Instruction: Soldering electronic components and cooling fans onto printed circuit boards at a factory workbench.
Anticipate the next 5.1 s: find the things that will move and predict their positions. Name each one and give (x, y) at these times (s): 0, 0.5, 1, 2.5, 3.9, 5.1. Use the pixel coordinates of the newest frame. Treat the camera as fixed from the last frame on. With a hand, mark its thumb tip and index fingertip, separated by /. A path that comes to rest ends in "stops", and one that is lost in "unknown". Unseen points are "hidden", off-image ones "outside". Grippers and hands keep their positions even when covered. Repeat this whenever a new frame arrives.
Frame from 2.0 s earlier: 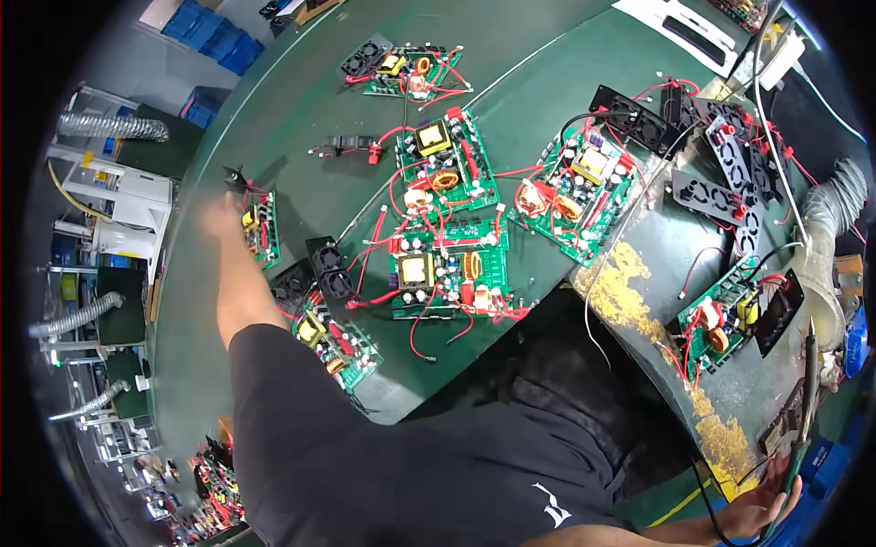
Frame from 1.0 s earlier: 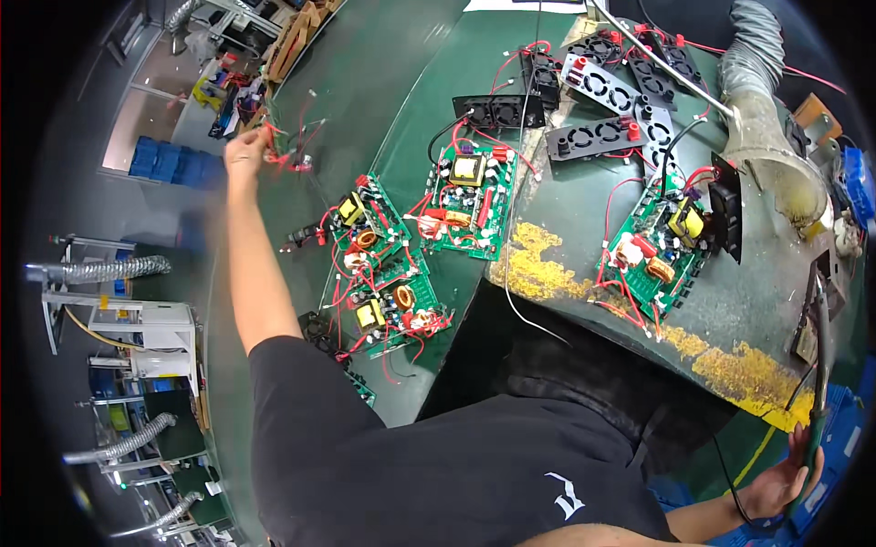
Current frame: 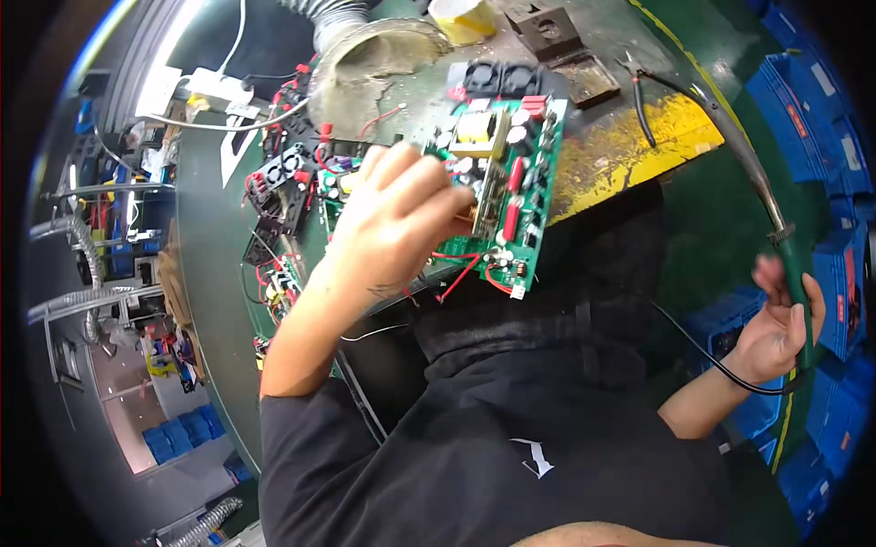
green-handled soldering iron: (776, 222) (750, 148) (696, 61) (648, 64) (765, 187) (711, 149)
green circuit board with red wires: (278, 361) (278, 361) (278, 361) (248, 374) (468, 249) (467, 220)
green circuit board with red wires: (493, 185) (476, 235) (194, 353) (300, 513) hidden hidden
black dual-fan panel: hidden hidden hidden (217, 369) (497, 101) (471, 98)
left hand: (462, 235)/(464, 201) (413, 298)/(409, 270) (200, 380)/(187, 375) (248, 373)/(251, 374) (441, 293)/(440, 263) (282, 217)/(278, 208)
right hand: (799, 309)/(802, 264) (799, 237)/(790, 196) (765, 124)/(740, 88) (724, 110)/(697, 78) (795, 269)/(791, 227) (773, 227)/(755, 183)

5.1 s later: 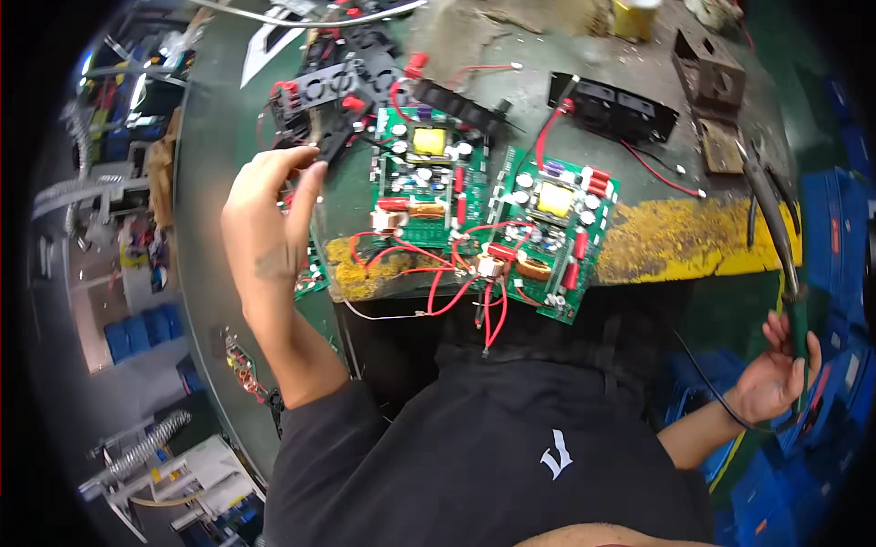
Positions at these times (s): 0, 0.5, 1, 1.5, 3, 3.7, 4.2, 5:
green-handled soldering iron: (790, 273) (799, 279) (751, 259) (739, 261) (731, 250) stops
silver solder wire: (363, 315) (381, 315) (263, 249) (595, 146) (612, 152) (628, 149) stops
left hand: (315, 167)/(310, 152) (363, 327)/(364, 305) (252, 287)/(244, 272) (568, 171)/(588, 133) (605, 168)/(597, 176) (624, 159)/(616, 164) (629, 155)/(623, 158) (626, 159)/(615, 162)
right hand: (800, 368)/(807, 328) (807, 368)/(815, 327) (787, 348)/(784, 299) (783, 337)/(777, 290) (782, 314)/(771, 276) stops

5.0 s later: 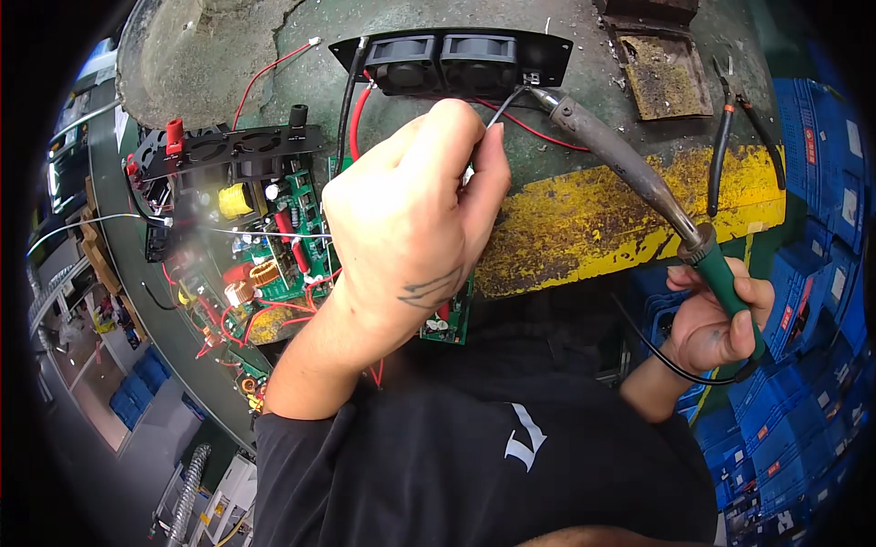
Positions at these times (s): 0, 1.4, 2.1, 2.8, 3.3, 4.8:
green-handled soldering iron: (686, 230) (693, 229) (695, 230) (725, 239) (742, 290) (725, 358)
black dual-fan panel: (452, 63) (452, 63) (452, 63) (452, 63) (452, 63) (456, 86)
silver solder wire: (489, 126) hidden (495, 121) (416, 404) (366, 421) (346, 397)
right hand: (749, 328)/(742, 275) (755, 328)/(751, 276) (757, 329)/(753, 276) (763, 340)/(761, 293) (757, 389)/(763, 345) (722, 448)/(736, 407)

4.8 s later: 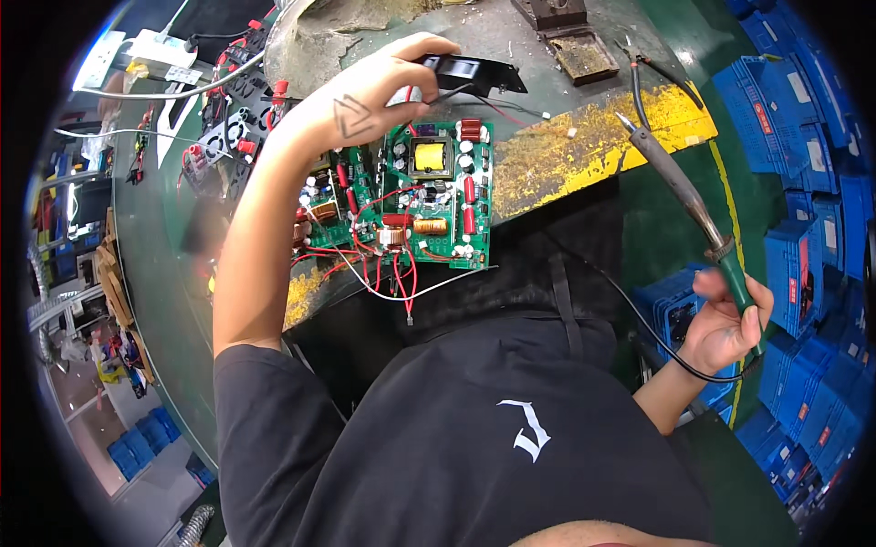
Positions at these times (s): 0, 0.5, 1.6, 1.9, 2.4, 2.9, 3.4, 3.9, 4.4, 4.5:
green-handled soldering iron: (712, 232) (703, 230) (687, 217) (682, 224) (671, 219) (662, 207) (662, 205) (662, 208) (639, 201) (624, 196)
black dual-fan panel: (463, 74) (474, 99) (470, 105) (450, 85) (445, 101) (453, 99) (452, 93) stops
left hand: (424, 107)/(424, 94) (439, 118)/(436, 113) (441, 121)/(465, 116) (436, 113)/(452, 99) (427, 125)/(443, 110) (426, 121)/(437, 115) (443, 120)/(444, 114) (445, 122)/(444, 116) (457, 131)/(460, 125) (441, 132)/(443, 126)
right hand: (756, 316)/(746, 273) (752, 311)/(742, 266) (744, 302)/(731, 253) (739, 311)/(728, 263) (730, 309)/(720, 261) (726, 288)/(714, 242) (726, 285)/(711, 239) (724, 291)/(713, 242) (714, 283)/(697, 234) (700, 273)/(683, 226)

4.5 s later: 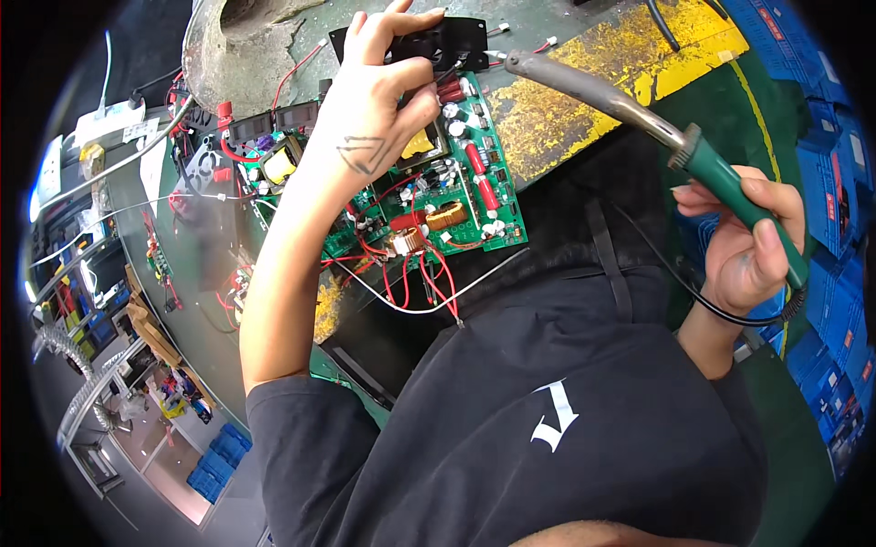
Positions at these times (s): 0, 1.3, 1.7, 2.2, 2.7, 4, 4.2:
green-handled soldering iron: (669, 137) (622, 125) (617, 126) (622, 130) (618, 125) (610, 144) (622, 145)
left hand: (427, 95)/(426, 87) (448, 90)/(447, 84) (429, 98)/(428, 92) (429, 96)/(435, 88) (454, 90)/(463, 78) (436, 91)/(438, 86) (454, 84)/(458, 77)
right hand: (767, 232)/(745, 172) (717, 190)/(692, 148) (716, 190)/(690, 150) (720, 199)/(696, 154) (717, 187)/(690, 146) (699, 224)/(684, 178) (714, 230)/(694, 181)

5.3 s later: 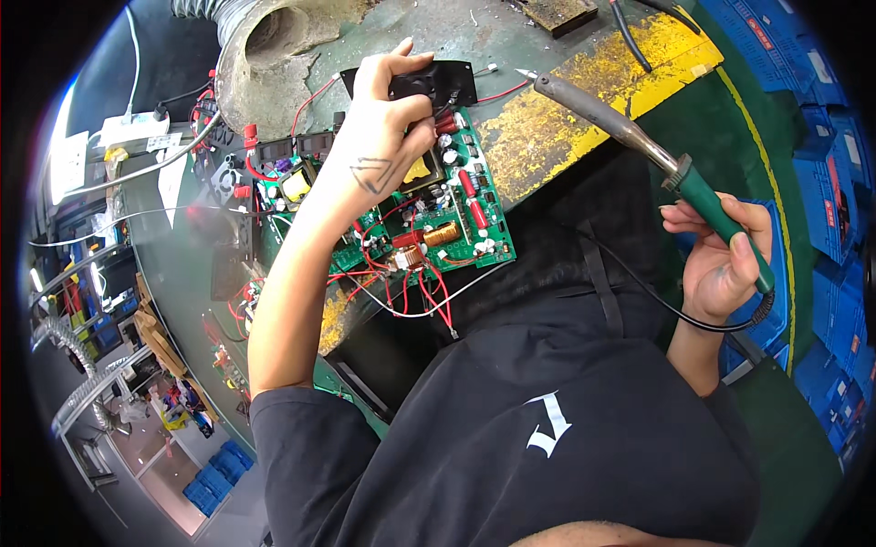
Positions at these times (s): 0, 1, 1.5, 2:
green-handled soldering iron: (665, 163) (710, 121) (685, 43) outside
green circuit board with red wires: (438, 198) (423, 240) (256, 506) (303, 487)
black dual-fan panel: (422, 82) (459, 16) (115, 474) (252, 497)
left hand: (421, 123)/(423, 120) (381, 126)/(357, 119) (171, 478)/(169, 474) (276, 509)/(277, 509)
right hand: (745, 241)/(720, 192) (769, 196)/(751, 157) (775, 122)/(747, 77) (697, 30)/outside

